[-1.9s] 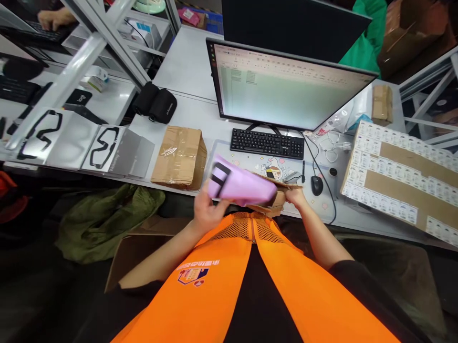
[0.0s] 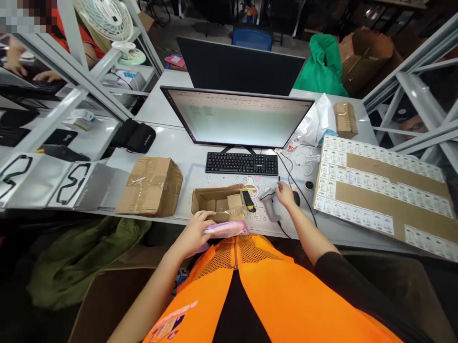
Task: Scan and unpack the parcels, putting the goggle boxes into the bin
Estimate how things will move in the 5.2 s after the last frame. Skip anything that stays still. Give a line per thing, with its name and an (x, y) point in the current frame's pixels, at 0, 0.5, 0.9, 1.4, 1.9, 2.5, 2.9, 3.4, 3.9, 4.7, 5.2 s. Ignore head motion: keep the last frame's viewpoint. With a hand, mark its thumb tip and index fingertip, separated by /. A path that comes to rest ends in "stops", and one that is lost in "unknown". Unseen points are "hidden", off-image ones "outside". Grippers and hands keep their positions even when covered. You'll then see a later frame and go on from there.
purple plastic pouch: (225, 230) (229, 226) (229, 222) (227, 219) (228, 220) (228, 220) (199, 199) (241, 172) (236, 187) (226, 193) (213, 217)
small open cardboard box: (218, 203) (218, 203) (218, 203) (218, 203) (218, 203) (218, 203) (218, 203) (219, 208) (223, 217) (224, 216) (220, 223)
left hand: (211, 231)/(218, 227) (215, 235)/(220, 229) (215, 231)/(221, 225) (214, 228)/(220, 221) (214, 231)/(221, 221) (213, 232)/(219, 223) (193, 206)/(197, 200) (209, 215)/(202, 204) (207, 228)/(210, 229) (212, 226)/(213, 220) (207, 218)/(209, 212)
right hand: (277, 186)/(276, 181) (254, 174)/(253, 169) (246, 165)/(248, 162) (259, 181)/(258, 176) (255, 179)/(254, 176) (247, 177)/(246, 174) (241, 189)/(236, 177) (242, 178)/(245, 182) (239, 194)/(240, 201) (230, 194)/(236, 199) (227, 216)/(218, 208)

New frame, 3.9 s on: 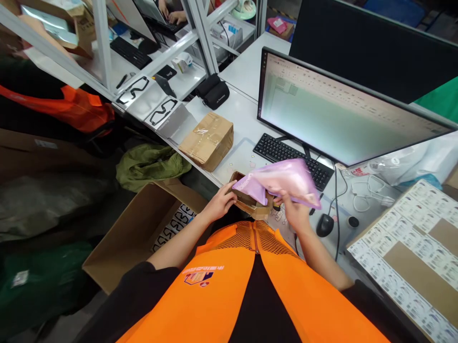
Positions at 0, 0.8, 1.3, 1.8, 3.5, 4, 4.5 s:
purple plastic pouch: (281, 182) (265, 181) (243, 194) (238, 177) (244, 203) (241, 201) (239, 199)
small open cardboard box: (250, 199) (252, 199) (246, 203) (240, 192) (227, 195) (230, 197) (232, 199)
left hand: (235, 200)/(236, 202) (240, 201)/(242, 197) (238, 192)/(241, 188) (234, 180)/(238, 178) (235, 207)/(237, 205) unknown
right hand: (281, 190)/(277, 196) (269, 184)/(270, 191) (256, 201)/(252, 190) (255, 200)/(249, 191) (257, 206)/(251, 205) (257, 203)/(252, 202) (263, 209)/(261, 202)

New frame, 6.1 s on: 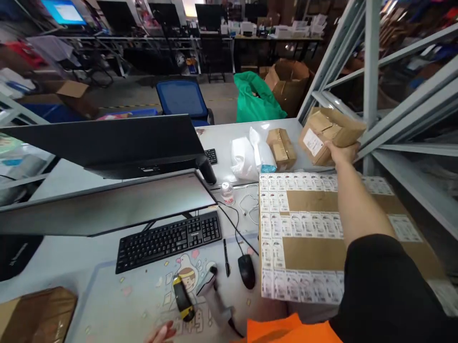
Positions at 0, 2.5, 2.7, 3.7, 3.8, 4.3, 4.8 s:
small open cardboard box: (328, 136) (281, 165) stops
taped cardboard parcel: (37, 317) (42, 325) (41, 326) (129, 320) (103, 319) (102, 313) (129, 321)
gray barcode scanner: (212, 294) (212, 294) (212, 294) (213, 286) (218, 289) (179, 320) outside
left hand: (165, 311)/(171, 311) outside outside outside outside outside outside

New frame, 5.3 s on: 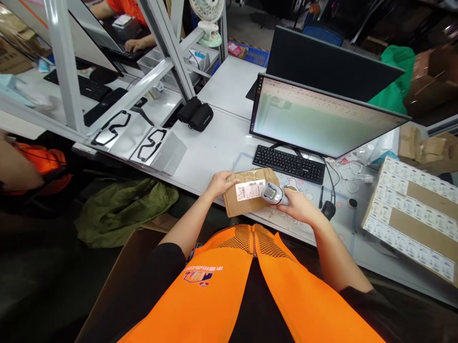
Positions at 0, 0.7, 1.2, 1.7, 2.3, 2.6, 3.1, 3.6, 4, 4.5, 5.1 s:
taped cardboard parcel: (250, 191) (237, 180) (232, 180) (234, 181) (244, 191) (246, 190) (246, 194) (222, 188) (242, 187) stops
gray barcode scanner: (274, 195) (311, 205) stops
yellow and black utility knife: (290, 199) (290, 199) (290, 199) (290, 199) (288, 200) (285, 207) (272, 228) (279, 213) (285, 216) (277, 211) (234, 178)
left hand: (239, 180)/(234, 180) (218, 172)/(213, 171) (214, 173)/(208, 175) (214, 172)/(210, 175) (222, 179)/(218, 178) (233, 175)/(228, 167) (239, 170)/(233, 173) (212, 205)/(212, 207) (246, 189)/(247, 189) (232, 171)/(226, 168) (228, 192)/(216, 179)
right hand: (275, 206)/(276, 196) (300, 208)/(305, 206) (302, 181)/(308, 176) (297, 178)/(301, 173) (286, 196)/(284, 193) (274, 190)/(277, 198) (259, 213)/(265, 221) (270, 194)/(273, 202) (277, 195)/(279, 202) (266, 193)/(269, 202) (239, 183)/(239, 181)

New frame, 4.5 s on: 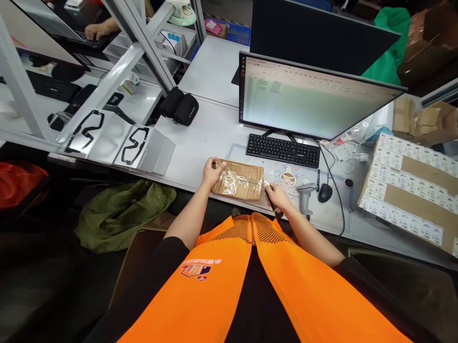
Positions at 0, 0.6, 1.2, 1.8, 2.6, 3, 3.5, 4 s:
yellow and black utility knife: (273, 201) (227, 173) (254, 187) (278, 199) (274, 195) (274, 195) (274, 195) hidden
white and orange goggle box: hidden hidden hidden hidden (241, 176) (235, 184) (240, 177) (240, 178)
left hand: (224, 164)/(219, 163) (223, 187)/(210, 175) (220, 186)/(211, 177) (239, 176)/(249, 163) (233, 168)/(235, 171) (233, 176)/(238, 167) (221, 165)/(218, 164) (222, 165)/(219, 163)
right hand: (261, 183)/(265, 192) (233, 177)/(233, 175) unknown

